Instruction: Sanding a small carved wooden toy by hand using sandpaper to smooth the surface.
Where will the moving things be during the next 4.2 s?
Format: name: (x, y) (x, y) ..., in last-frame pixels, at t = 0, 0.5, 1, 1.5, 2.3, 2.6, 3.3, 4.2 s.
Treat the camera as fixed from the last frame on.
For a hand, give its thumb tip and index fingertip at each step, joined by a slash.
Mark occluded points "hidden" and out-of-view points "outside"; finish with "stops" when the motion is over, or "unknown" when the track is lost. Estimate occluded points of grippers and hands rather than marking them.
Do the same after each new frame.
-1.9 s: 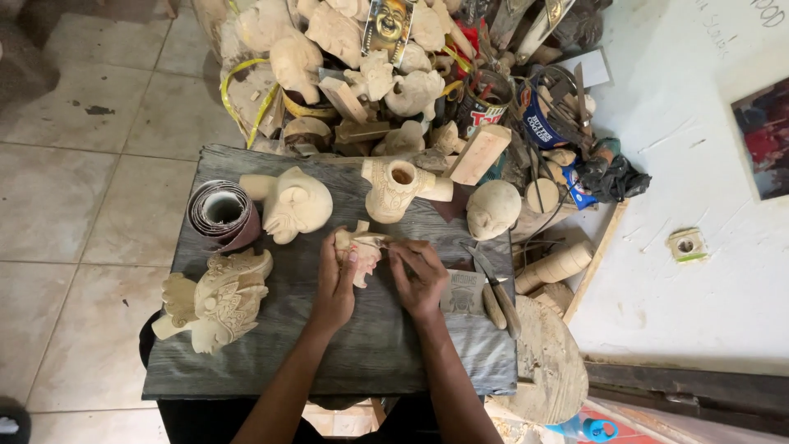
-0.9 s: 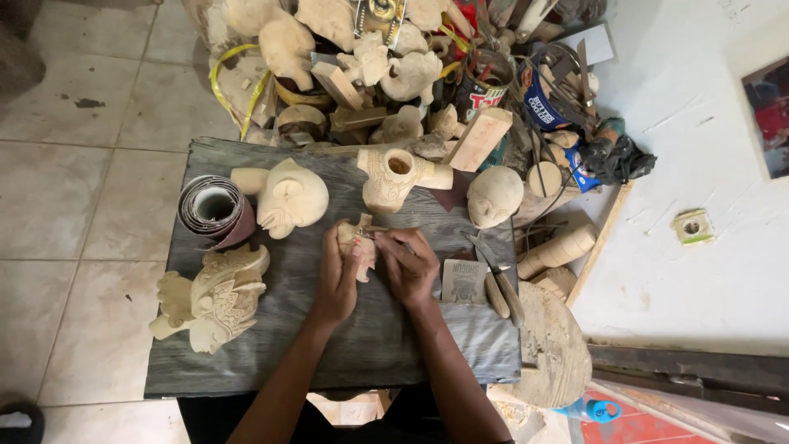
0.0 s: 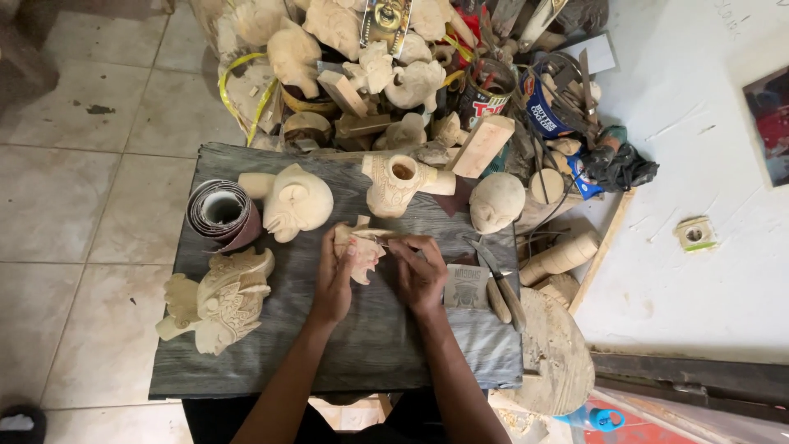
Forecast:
small carved wooden head with red markings: (362, 250) (365, 253) (375, 257) stops
small folded piece of sandpaper: (382, 238) (379, 239) (391, 242) (405, 238) (400, 244) stops
left hand: (352, 251)/(349, 226) (361, 251)/(357, 226) (380, 257)/(368, 230) (395, 276)/(379, 226) (396, 283)/(382, 237) (400, 282)/(385, 238) (396, 277)/(381, 237) (392, 271)/(380, 233)
right hand: (396, 244)/(389, 242) (390, 246)/(384, 240) (404, 245)/(400, 238) (410, 244)/(409, 241) stops

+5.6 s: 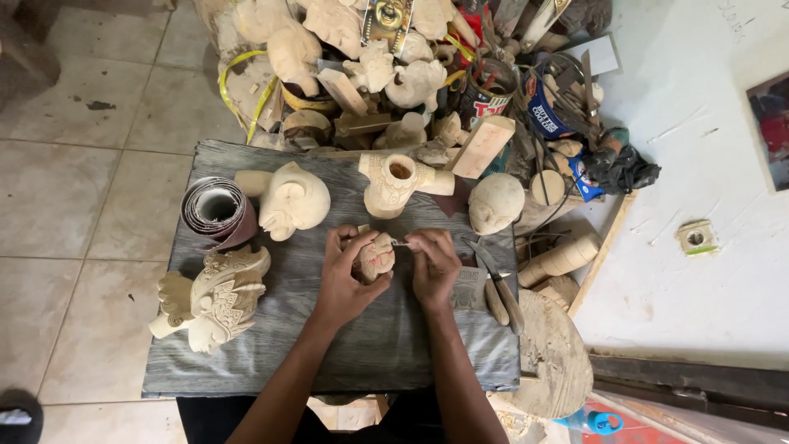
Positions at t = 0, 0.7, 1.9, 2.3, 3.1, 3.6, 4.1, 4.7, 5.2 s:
small carved wooden head with red markings: (376, 257) (371, 252) (361, 246) stops
small folded piece of sandpaper: (401, 243) (397, 238) (372, 255) (372, 252) (365, 255) (367, 255) stops
left hand: (389, 273)/(376, 236) (385, 267)/(373, 224) (343, 241)/(357, 217) (351, 243)/(366, 219) (351, 241)/(364, 218) (349, 240)/(363, 218) (355, 244)/(367, 222) (351, 239)/(364, 217) (349, 240)/(367, 220)
right hand: (412, 238)/(405, 235) (399, 243)/(399, 238) (375, 253)/(373, 257) (376, 254)/(373, 257) (371, 257)/(367, 259) (374, 256)/(371, 260) (387, 253)/(379, 257) (373, 260)/(367, 263) (380, 256)/(375, 258)

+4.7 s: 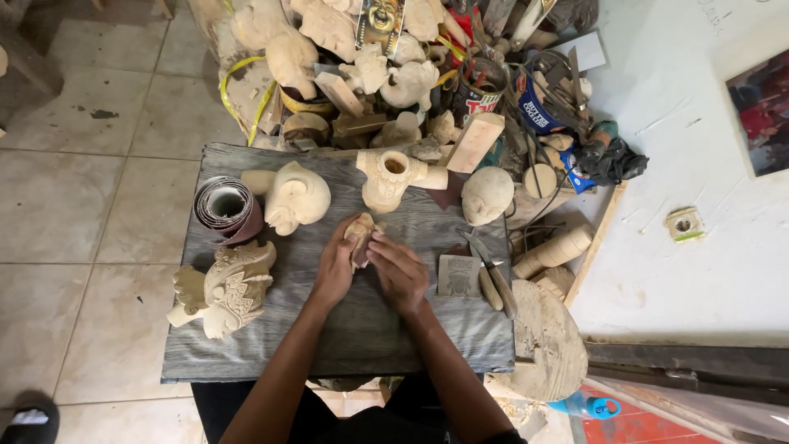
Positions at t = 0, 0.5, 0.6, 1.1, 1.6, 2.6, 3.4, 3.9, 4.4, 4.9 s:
small carved wooden head with red markings: (359, 239) (359, 242) (357, 243) (358, 242) (367, 250) (372, 253) stops
small folded piece of sandpaper: (365, 247) (368, 245) (365, 253) (363, 254) (403, 234) (383, 240) (398, 234) (394, 232) (394, 239) (383, 243)
left hand: (349, 233)/(361, 213) (347, 234)/(363, 216) (348, 234)/(361, 213) (347, 234)/(362, 213) (357, 241)/(372, 223) (367, 246)/(377, 233) stops
right hand: (370, 252)/(365, 255) (377, 248)/(372, 250) (370, 253)/(364, 256) (366, 257)/(364, 260) (406, 240)/(409, 232) (396, 234)/(385, 233) (415, 226)/(399, 224) (410, 223)/(395, 222) (406, 229)/(394, 231) (400, 232)/(385, 234)

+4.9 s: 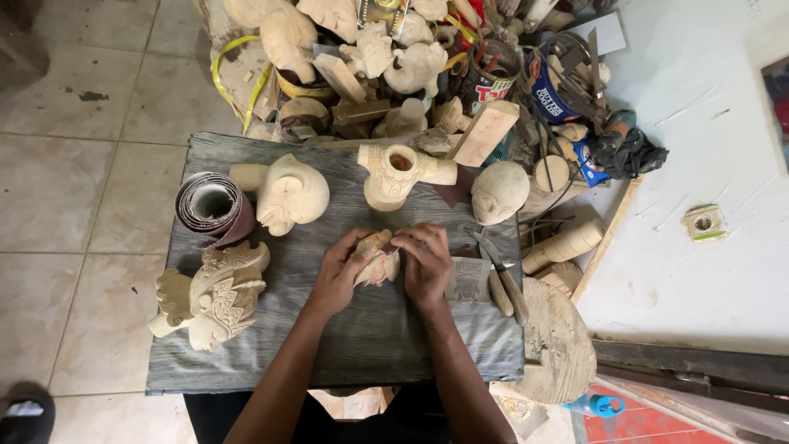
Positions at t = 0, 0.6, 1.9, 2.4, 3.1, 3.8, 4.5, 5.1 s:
small folded piece of sandpaper: (388, 245) (393, 240) (393, 243) (401, 235) (397, 234) (402, 243) (392, 244) (391, 240)
right hand: (407, 234)/(390, 236) (403, 233)/(392, 232) (407, 237)/(395, 235) (420, 230)/(408, 226) (417, 226)/(403, 223) (418, 235)/(403, 235) (409, 235)/(393, 236) (411, 230)/(397, 232)

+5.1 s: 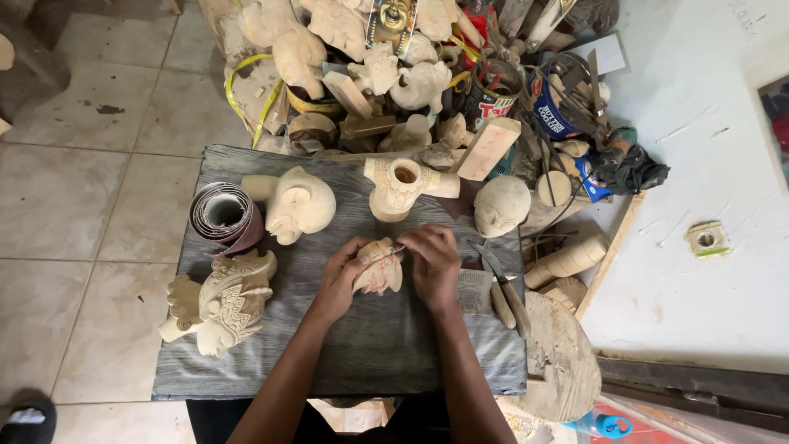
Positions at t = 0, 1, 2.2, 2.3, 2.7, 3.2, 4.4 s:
small carved wooden head with red markings: (378, 266) (382, 266) (371, 252) (369, 252) (369, 254) (368, 255) (365, 244)
small folded piece of sandpaper: (394, 248) (413, 243) (403, 242) (391, 247) (394, 246) (408, 242) (397, 252)
left hand: (367, 257)/(382, 249) (373, 259)/(385, 246) (383, 261)/(377, 231) (380, 260)/(373, 229) (383, 264)/(374, 232) (386, 271)/(368, 234) (374, 250)/(363, 233)
right hand: (415, 238)/(401, 240) (437, 235)/(418, 233) (416, 247)/(413, 244) (399, 251)/(394, 247) (402, 246)/(400, 240) (414, 249)/(419, 243) (408, 242)/(400, 245)

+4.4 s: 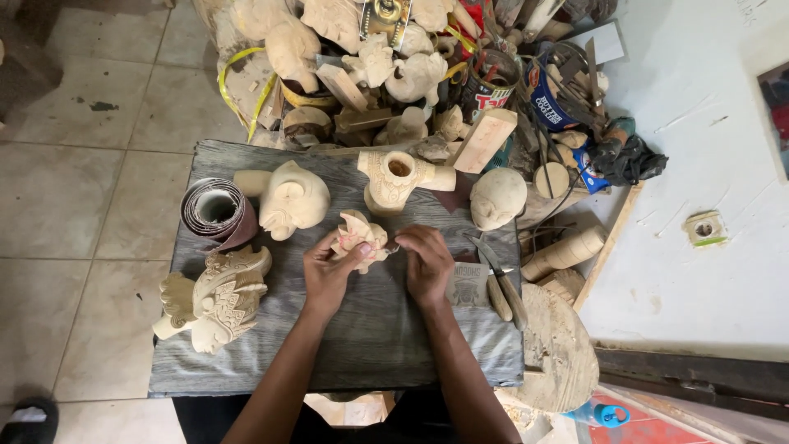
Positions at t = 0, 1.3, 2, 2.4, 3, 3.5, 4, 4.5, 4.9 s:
small folded piece of sandpaper: (392, 248) (391, 241) (396, 235) (399, 230) (390, 231) (388, 234) (387, 236) (387, 235) (412, 236)
left hand: (369, 246)/(358, 229) (355, 236)/(352, 227) (358, 238)/(355, 224) (363, 240)/(354, 223) stops
right hand: (402, 238)/(395, 241) (405, 236)/(395, 235) (411, 230)/(403, 227) (411, 231)/(406, 227) (389, 240)/(398, 230) (388, 244)/(393, 235) (388, 246)/(393, 236) (389, 244)/(394, 234) (412, 239)/(417, 230)

